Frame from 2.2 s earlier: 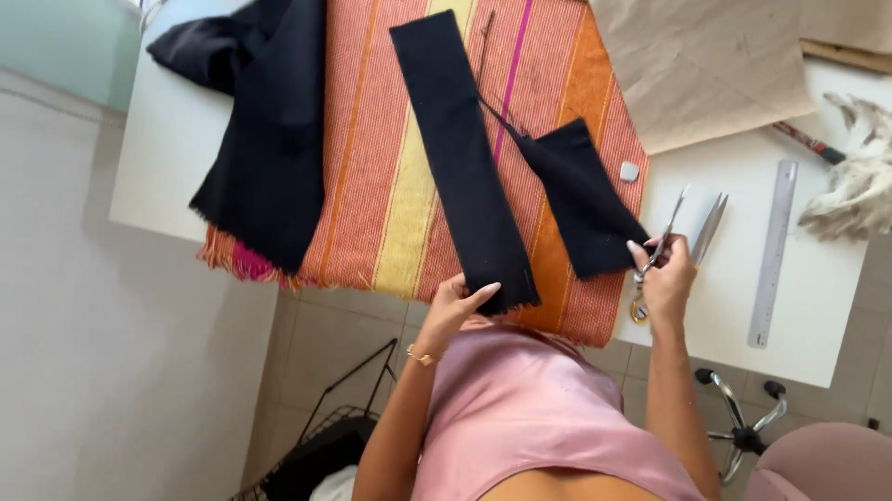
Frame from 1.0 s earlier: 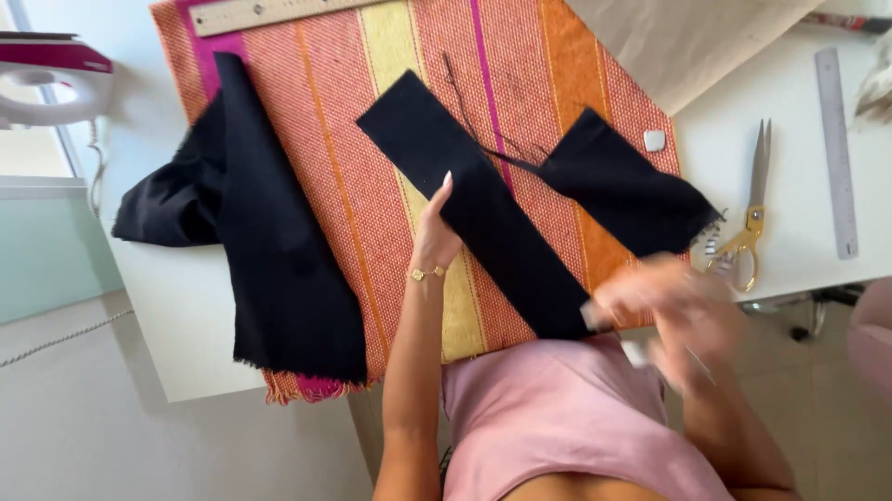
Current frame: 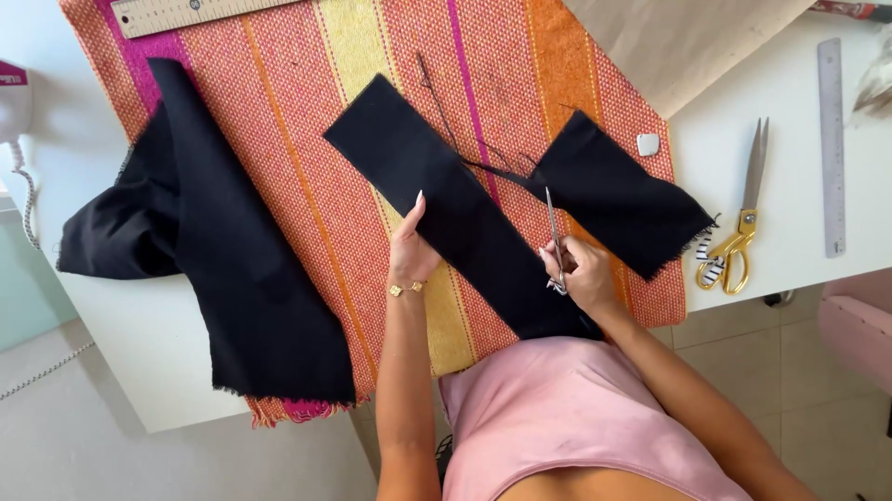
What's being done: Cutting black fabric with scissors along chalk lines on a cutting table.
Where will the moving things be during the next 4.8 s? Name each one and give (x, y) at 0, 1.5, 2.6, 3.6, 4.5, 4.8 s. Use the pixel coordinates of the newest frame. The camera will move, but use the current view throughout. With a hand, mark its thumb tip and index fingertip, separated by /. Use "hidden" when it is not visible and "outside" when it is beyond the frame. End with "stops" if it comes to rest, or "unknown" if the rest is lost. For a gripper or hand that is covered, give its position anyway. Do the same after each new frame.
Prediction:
silver scissors: (555, 239) (548, 240) (501, 206) (515, 206) (498, 216) (501, 217)
left hand: (423, 196)/(439, 183) (454, 195)/(444, 175) (457, 177)/(437, 166) stops
right hand: (546, 251)/(549, 249) (535, 261)/(541, 254) (487, 240)/(498, 224) (504, 237)/(514, 228) (484, 251)/(501, 236) (490, 250)/(510, 237)

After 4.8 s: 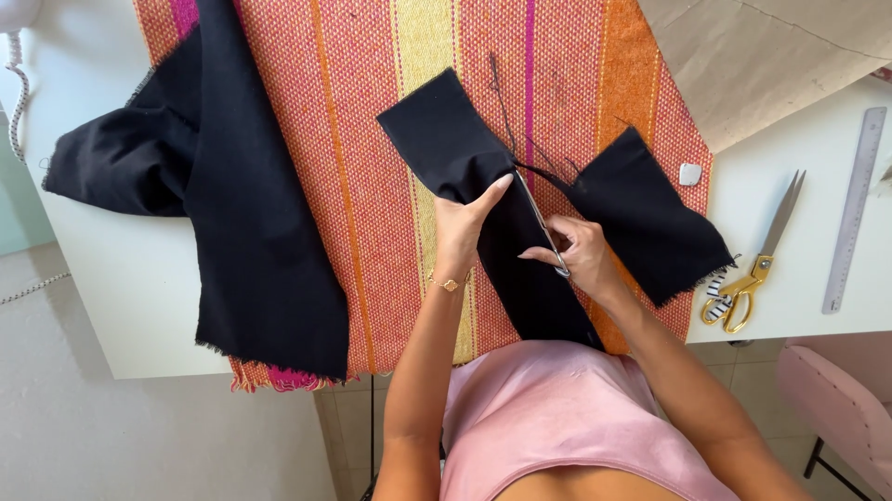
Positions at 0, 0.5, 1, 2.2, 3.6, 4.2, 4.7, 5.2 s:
silver scissors: (538, 220) (539, 218) (536, 213) (533, 199) (526, 191) (520, 175) (517, 167) (513, 155)
left hand: (512, 177)/(482, 155) (512, 175)/(479, 154) (505, 167)/(477, 151) (494, 144)/(474, 132) (478, 139)/(458, 123) (473, 128)/(451, 114) (470, 126)/(447, 109) (468, 112)/(445, 94)
right hand: (522, 252)/(542, 242) (520, 249)/(541, 239) (511, 243)/(533, 232) (504, 236)/(529, 224) (497, 234)/(519, 208) (493, 220)/(518, 199) (488, 212)/(516, 193) (486, 205)/(513, 184)

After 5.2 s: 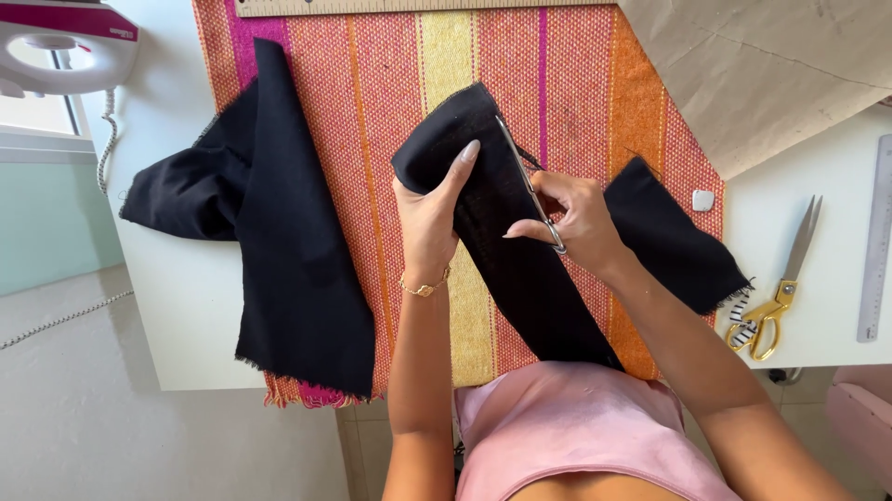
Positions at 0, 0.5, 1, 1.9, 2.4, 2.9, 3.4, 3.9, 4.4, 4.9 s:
long black fabric strip: (505, 237) (504, 236) (503, 236) (506, 237) (509, 242) (510, 243) (485, 252) (508, 266) stops
small black fabric offcut: (669, 237) (669, 237) (669, 237) (669, 237) (669, 237) (669, 237) (669, 237) (669, 237) (686, 258) outside
silver scissors: (527, 181) (526, 176) (522, 164) (515, 155) (513, 150) (512, 146) (710, 147) (628, 314) (643, 334) (643, 334)
left hand: (484, 142)/(464, 128) (482, 140)/(462, 126) (478, 133)/(460, 124) (465, 125)/(440, 92) (461, 126)/(437, 94) (464, 124)/(440, 92) (405, 136)/(382, 115) (552, 192)/(553, 170) (608, 233)/(596, 202) outside
right hand: (503, 226)/(528, 207) (501, 222)/(528, 203) (494, 217)/(522, 196) (488, 210)/(516, 185) (488, 208)/(516, 181) (486, 201)/(514, 177) (647, 160)/(656, 158) (624, 341)/(634, 304) (712, 271)/(735, 269) outside

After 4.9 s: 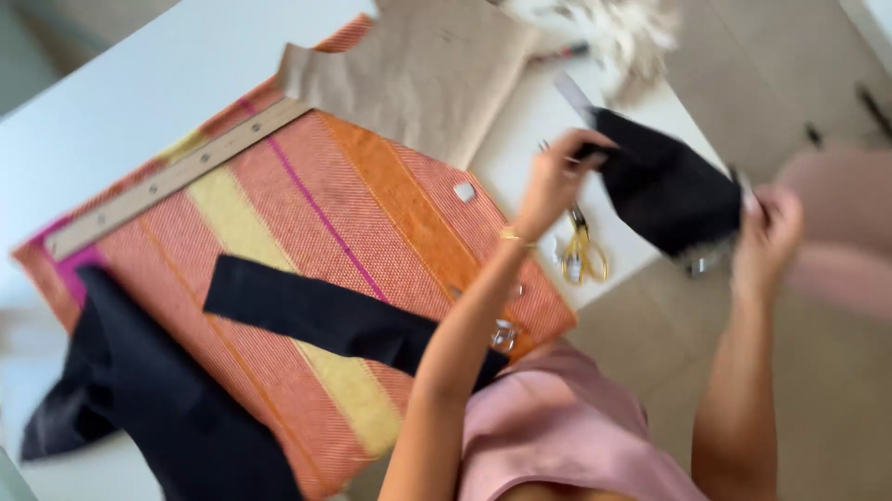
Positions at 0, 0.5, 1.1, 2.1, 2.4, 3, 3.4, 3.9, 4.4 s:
long black fabric strip: (355, 323) (355, 323) (355, 323) (458, 262) (422, 275) stops
small black fabric offcut: (666, 188) (613, 174) stops
large irregular black fabric piece: (153, 397) (153, 397) (153, 397) (200, 344) (222, 331) (231, 334) (244, 323) (251, 387) outside
silver scissors: (502, 317) (502, 317) (555, 244) (570, 239) (455, 312) (423, 303) (419, 341) (501, 360) hidden
left hand: (602, 157)/(610, 145) (411, 295)/(394, 259) (264, 373)/(247, 364) (327, 323)/(312, 305) (239, 377)/(191, 384) (218, 477)/(195, 474) (127, 307)/(90, 300) (87, 414)/(64, 412) outside
right hand: (753, 198)/(763, 193) (542, 278)/(536, 261) (550, 250)/(546, 230) (546, 245)/(559, 238) (427, 309)/(432, 297) (397, 316)/(409, 299) (397, 348)/(402, 331) (470, 356)/(480, 343) unknown

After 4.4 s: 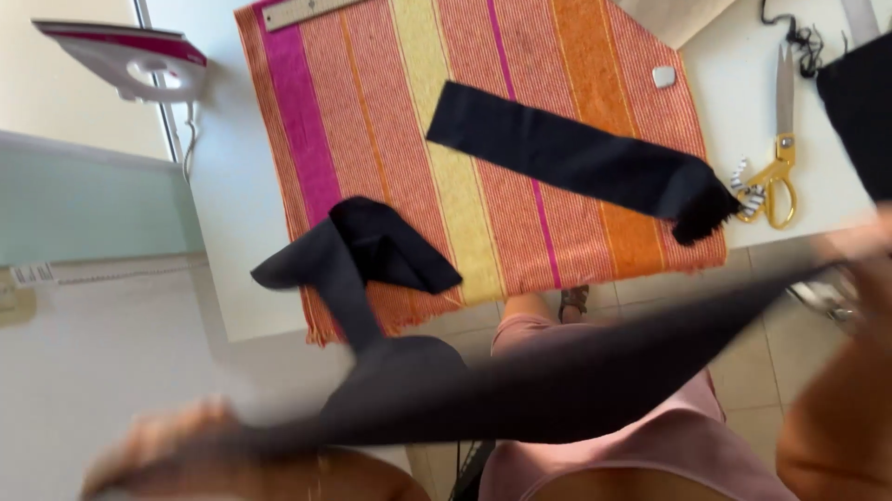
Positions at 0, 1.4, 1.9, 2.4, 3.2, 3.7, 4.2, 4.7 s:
long black fabric strip: (578, 157) (644, 186) hidden hidden (661, 232) (647, 258) (654, 261) (617, 236)
large irregular black fabric piece: (460, 397) (449, 101) (435, 114) (456, 123) (456, 134) (458, 131) (461, 120) (454, 75)
silver scissors: hidden (713, 198) hidden hidden (612, 181) (592, 242) (602, 246) (638, 228)
left hand: (136, 413)/(131, 414) (549, 206)/(556, 181) (576, 182)/(571, 151) (345, 61)/(348, 67) (352, 78)/(344, 79) (349, 82)/(328, 73) (396, 95)/(372, 58) (556, 144)/(561, 86)

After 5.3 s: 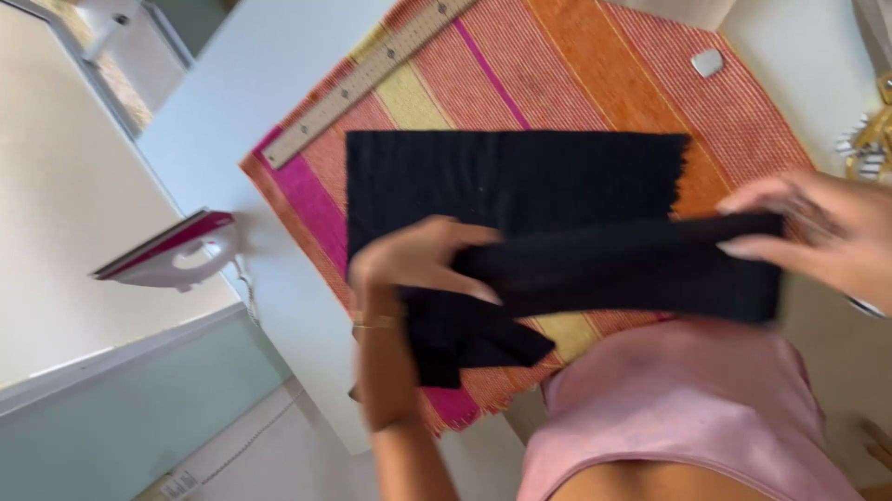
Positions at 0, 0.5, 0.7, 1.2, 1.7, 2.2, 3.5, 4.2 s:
long black fabric strip: (613, 267) (497, 182) (497, 181) (504, 172) (522, 171) (521, 169) (523, 169) (502, 165)
silver scissors: (815, 223) (684, 162) (694, 166) (696, 160) (712, 168) (711, 163) (751, 185) (724, 183)
left hand: (483, 303)/(501, 257) (359, 171)/(336, 156) (347, 173)/(325, 166) (362, 170)/(339, 161) (353, 157)/(349, 157) (349, 148)/(348, 158) (425, 155)/(394, 137) (410, 150)/(367, 149)
right hand: (733, 252)/(732, 215) (649, 169)/(657, 160) (646, 173)/(658, 161) (662, 162)/(689, 164) (670, 163)/(701, 176) (672, 161)/(716, 179) (742, 161)/(757, 143) (690, 69)/(718, 43)

